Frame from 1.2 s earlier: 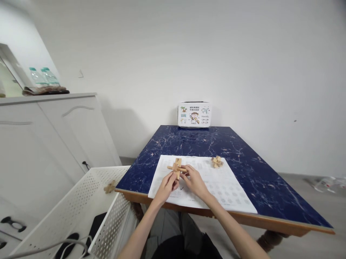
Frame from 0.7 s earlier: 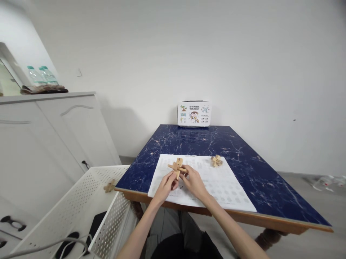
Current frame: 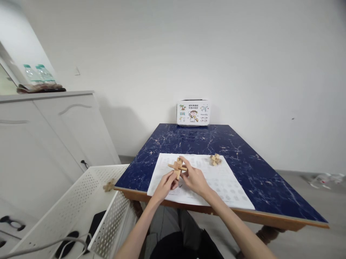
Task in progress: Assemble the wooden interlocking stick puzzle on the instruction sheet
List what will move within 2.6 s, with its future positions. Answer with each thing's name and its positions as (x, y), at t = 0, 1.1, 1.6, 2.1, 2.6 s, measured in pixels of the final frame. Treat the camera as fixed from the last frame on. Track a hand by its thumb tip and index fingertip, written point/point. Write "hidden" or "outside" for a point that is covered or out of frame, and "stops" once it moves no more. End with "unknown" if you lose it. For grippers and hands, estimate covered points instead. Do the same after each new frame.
wooden interlocking stick puzzle with long crossbar: (178, 168) (220, 165) stops
left hand: (177, 173)/(177, 181) (179, 172)/(179, 177) (159, 166)/(158, 169) (161, 169)/(159, 169) (163, 171)/(164, 170)
right hand: (182, 174)/(179, 158) (231, 172)/(231, 167) (210, 178)/(209, 180) (212, 179)/(209, 175) (212, 178)/(210, 172)

